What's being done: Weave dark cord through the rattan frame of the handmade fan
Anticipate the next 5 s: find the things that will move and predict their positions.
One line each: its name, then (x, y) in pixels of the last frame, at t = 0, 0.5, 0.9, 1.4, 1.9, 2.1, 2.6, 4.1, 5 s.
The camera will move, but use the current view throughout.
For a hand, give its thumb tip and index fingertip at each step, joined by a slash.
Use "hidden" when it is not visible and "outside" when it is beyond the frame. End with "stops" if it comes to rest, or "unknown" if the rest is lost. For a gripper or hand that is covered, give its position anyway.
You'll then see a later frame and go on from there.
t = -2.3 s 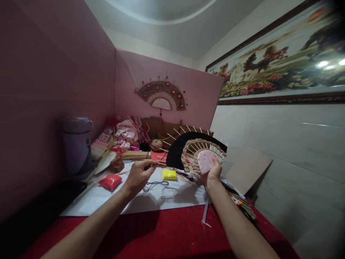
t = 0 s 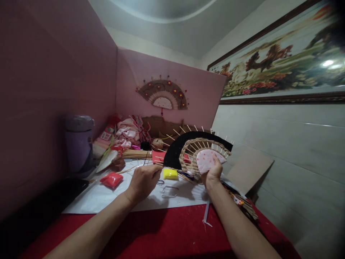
dark cord: (160, 182) (160, 182) (157, 182) (156, 183) (154, 183) (155, 182) (154, 183) (151, 184) (151, 183)
left hand: (159, 171)/(163, 171) (160, 170)/(164, 171) (161, 165)/(162, 167) (162, 164)/(160, 169) (156, 160)/(154, 167) (155, 164)/(154, 168) (159, 168)/(162, 169) (155, 166)/(157, 169) (159, 166)/(156, 171)

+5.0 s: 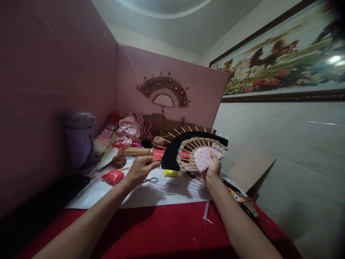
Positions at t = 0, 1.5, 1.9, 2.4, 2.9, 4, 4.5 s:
handmade woven fan with black band and pink center: (194, 150) (187, 153) (187, 153) (187, 152) (196, 150) stops
left hand: (160, 163)/(157, 168) (159, 165)/(156, 168) (160, 162)/(157, 167) (155, 157)/(152, 162) (149, 153)/(144, 161) (151, 154)/(149, 161) (152, 160)/(154, 157)
right hand: (209, 152)/(207, 150) (203, 151)/(201, 150) (203, 152)/(200, 150) (204, 151)/(202, 149) (213, 152)/(210, 150) stops

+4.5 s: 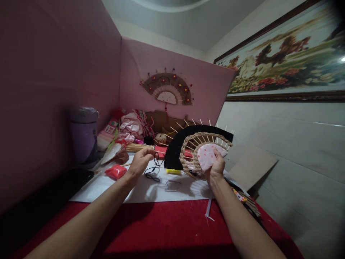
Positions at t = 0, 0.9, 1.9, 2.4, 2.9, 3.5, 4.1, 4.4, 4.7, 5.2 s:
dark cord: (153, 171) (154, 175) (153, 175) (154, 177) (152, 176) (163, 162) (150, 179) (150, 175) (150, 173) (152, 172)
left hand: (155, 157)/(157, 154) (158, 148)/(158, 154) (162, 156)/(159, 159) (164, 161)/(160, 165) (161, 158)/(160, 162) (164, 166)/(168, 166) (166, 160)/(166, 162) (161, 159)/(157, 163) (156, 158)/(155, 160) (156, 161)/(157, 162)

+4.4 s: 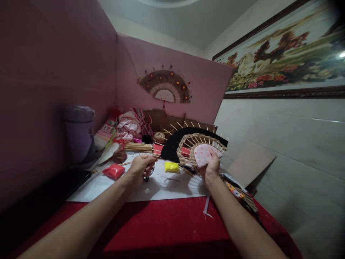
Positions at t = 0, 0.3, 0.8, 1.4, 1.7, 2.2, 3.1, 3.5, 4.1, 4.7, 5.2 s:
dark cord: (148, 174) (148, 172) (150, 170) (157, 158) (157, 157) (160, 158) (160, 158) (160, 158) (160, 153) (150, 168) (159, 153)
left hand: (159, 157)/(155, 162) (154, 157)/(153, 159) (154, 159)/(155, 160) (155, 160)/(157, 162) (154, 159)/(154, 163) (156, 161)/(159, 163) (161, 160)/(163, 160) (164, 160)/(164, 160) (156, 158)/(157, 161) (154, 157)/(155, 157) (159, 159)/(159, 160)

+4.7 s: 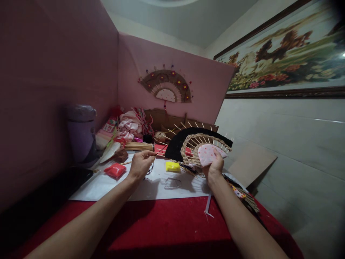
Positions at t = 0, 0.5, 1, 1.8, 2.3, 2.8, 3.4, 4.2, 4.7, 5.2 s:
dark cord: (151, 168) (161, 153) (161, 152) (158, 162) (161, 158) (162, 158) (163, 159) (148, 175) (147, 178) (150, 177)
left hand: (156, 157)/(157, 156) (161, 158)/(161, 159) (158, 157)/(158, 158) (160, 161)/(163, 161) (162, 160)/(165, 160) (165, 158)/(165, 159) (167, 159)/(166, 160) (158, 156)/(154, 160) (160, 159)/(155, 162) (162, 162)/(159, 162)

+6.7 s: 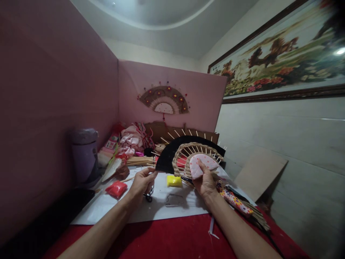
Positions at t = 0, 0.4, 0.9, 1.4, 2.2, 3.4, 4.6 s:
dark cord: (149, 193) (149, 192) (150, 190) (149, 189) (154, 189) (157, 187) (148, 186)
left hand: (160, 170)/(157, 173) (159, 169)/(157, 172) (157, 169)/(157, 172) (157, 168)/(158, 173) (153, 173)/(152, 170) (159, 176)/(161, 177) (157, 171)/(155, 175)

